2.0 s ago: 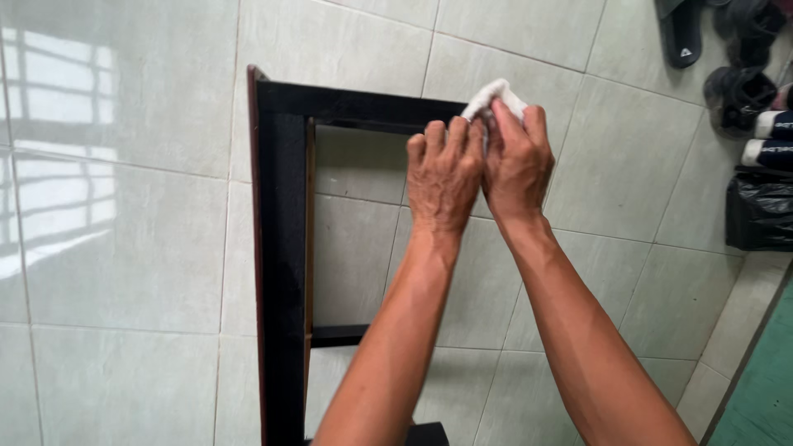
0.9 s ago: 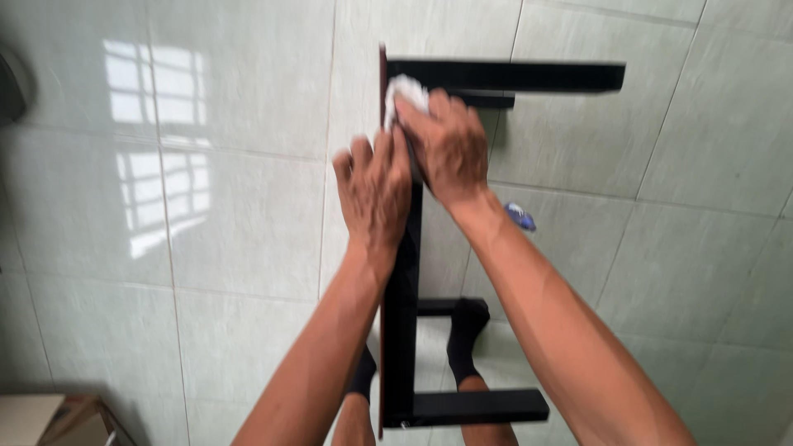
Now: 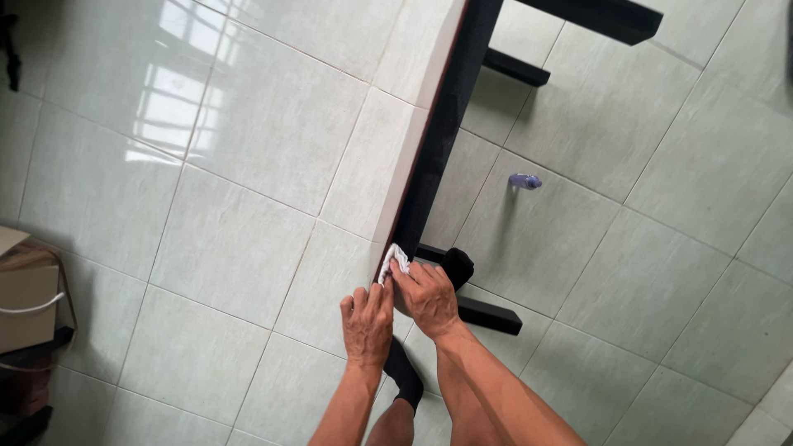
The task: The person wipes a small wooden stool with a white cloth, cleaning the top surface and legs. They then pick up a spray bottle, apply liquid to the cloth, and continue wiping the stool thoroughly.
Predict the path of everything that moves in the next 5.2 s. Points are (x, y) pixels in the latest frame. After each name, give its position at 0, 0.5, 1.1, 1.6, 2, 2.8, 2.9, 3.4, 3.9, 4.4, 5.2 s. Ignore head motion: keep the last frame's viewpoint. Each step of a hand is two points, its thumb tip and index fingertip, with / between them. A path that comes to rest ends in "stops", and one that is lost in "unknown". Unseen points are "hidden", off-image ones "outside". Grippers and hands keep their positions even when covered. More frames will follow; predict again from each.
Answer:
white cloth: (395, 264) (409, 328) (432, 320) (359, 187) (361, 176) (397, 184) (422, 199) (328, 159) (390, 117) (475, 40) (506, 63)
left hand: (381, 299)/(385, 275) (394, 325)/(372, 311) (410, 317)/(410, 313) (344, 193)/(349, 200) (354, 183)/(357, 191) (391, 190)/(392, 200) (417, 204)/(416, 214) (323, 160)/(325, 177) (388, 125)/(380, 136) (468, 57)/(461, 64) (493, 68)/(492, 91)
right hand: (401, 278)/(395, 261) (413, 332)/(429, 292) (432, 313)/(434, 300) (352, 182)/(354, 173) (359, 180)/(362, 170) (395, 187)/(396, 175) (418, 201)/(420, 190) (319, 158)/(322, 153) (379, 106)/(381, 99) (477, 30)/(481, 23) (505, 56)/(499, 29)

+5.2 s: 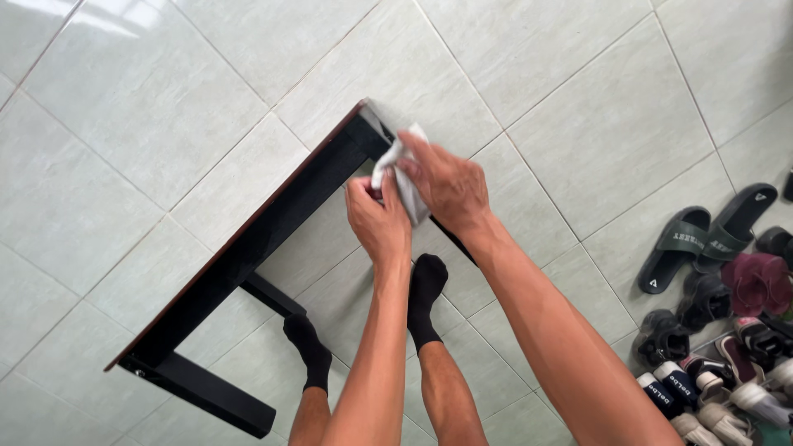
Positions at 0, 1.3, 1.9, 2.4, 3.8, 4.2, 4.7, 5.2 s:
white cloth: (401, 171) (279, 163) (241, 184) (287, 214) (200, 148) (290, 291) (206, 390) (192, 313)
left hand: (388, 169)/(381, 188) (265, 159)/(258, 174) (231, 180)/(229, 192) (275, 214)/(280, 216) (186, 143)/(197, 158) (280, 282)/(274, 288) (191, 368)/(194, 364) (180, 310)/(169, 305)
right hand: (402, 166)/(405, 137) (272, 150)/(279, 146) (233, 175)/(237, 163) (280, 211)/(281, 191) (188, 143)/(197, 129) (282, 279)/(290, 264) (201, 398)/(207, 364) (198, 323)/(199, 313)

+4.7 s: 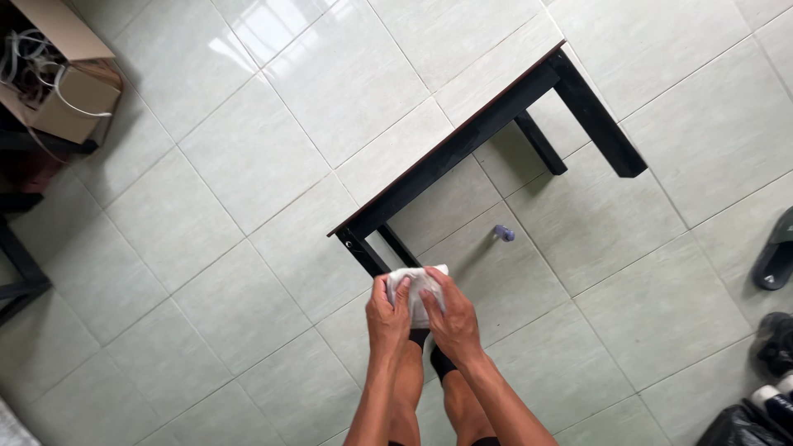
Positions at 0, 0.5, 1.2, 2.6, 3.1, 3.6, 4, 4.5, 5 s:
white cloth: (418, 291) (398, 248) (492, 141) (529, 80) (542, 70) (487, 119) (576, 50) (479, 112) (371, 180)
left hand: (406, 276)/(401, 280) (388, 246)/(381, 242) (487, 136)/(475, 138) (520, 70)/(517, 72) (525, 75)/(532, 58) (472, 125)/(478, 108) (550, 67)/(556, 50) (462, 122)/(471, 102) (351, 190)/(359, 171)
right hand: (422, 289)/(428, 268) (406, 253)/(406, 247) (499, 137)/(504, 135) (526, 74)/(532, 84) (538, 63)/(542, 81) (487, 113)/(492, 128) (574, 42)/(582, 53) (478, 105)/(480, 115) (367, 176)/(375, 183)

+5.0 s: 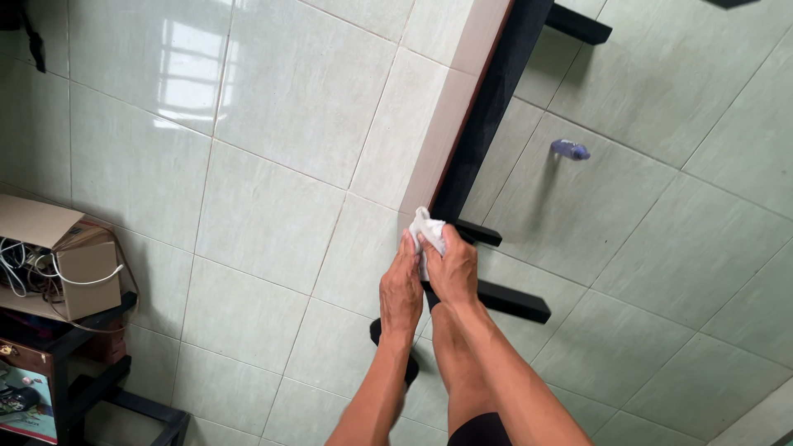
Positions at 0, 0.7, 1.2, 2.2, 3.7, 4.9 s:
white cloth: (426, 234) (479, 368) (739, 357) outside outside outside
left hand: (412, 256)/(408, 230) (473, 375)/(460, 324) (693, 301)/(680, 261) outside outside outside
right hand: (422, 234)/(432, 234) (526, 350)/(507, 347) outside outside outside outside

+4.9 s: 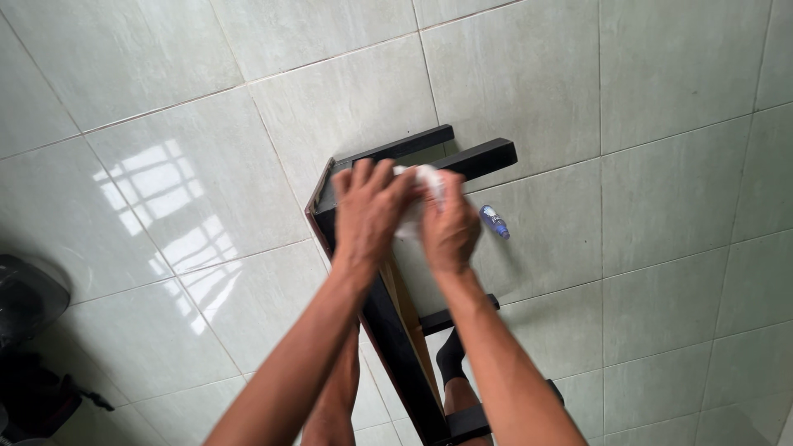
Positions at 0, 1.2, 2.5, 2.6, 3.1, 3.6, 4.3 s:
white cloth: (419, 193) (492, 146) (481, 167) (435, 186) (392, 172) (374, 214) (507, 185)
left hand: (418, 194)/(410, 171) (446, 160)/(469, 134) (450, 191)/(456, 180) (400, 215)/(407, 209) (333, 239)/(323, 206) (339, 245)/(338, 216) (439, 161)/(450, 136)
right hand: (427, 184)/(439, 176) (497, 177)/(476, 145) (482, 192)/(462, 176) (433, 217)/(417, 202) (418, 180)/(388, 166) (370, 238)/(347, 221) (510, 203)/(503, 170)

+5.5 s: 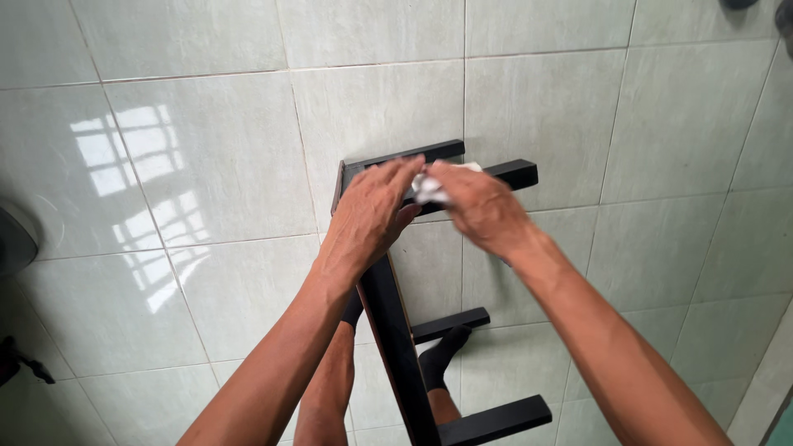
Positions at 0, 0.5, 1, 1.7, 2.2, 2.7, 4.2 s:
white cloth: (437, 185) (379, 214) (546, 157) (404, 291) (384, 278) (394, 404) (557, 432)
left hand: (416, 204)/(419, 155) (344, 240)/(352, 215) (527, 169)/(535, 155) (383, 319)/(391, 303) (361, 323)/(370, 309) (382, 440)/(385, 423) outside
right hand: (441, 193)/(426, 179) (384, 230)/(361, 216) (553, 173)/(540, 140) (407, 312)/(393, 290) (395, 299)/(372, 285) (401, 425)/(382, 411) (565, 442)/(547, 428)

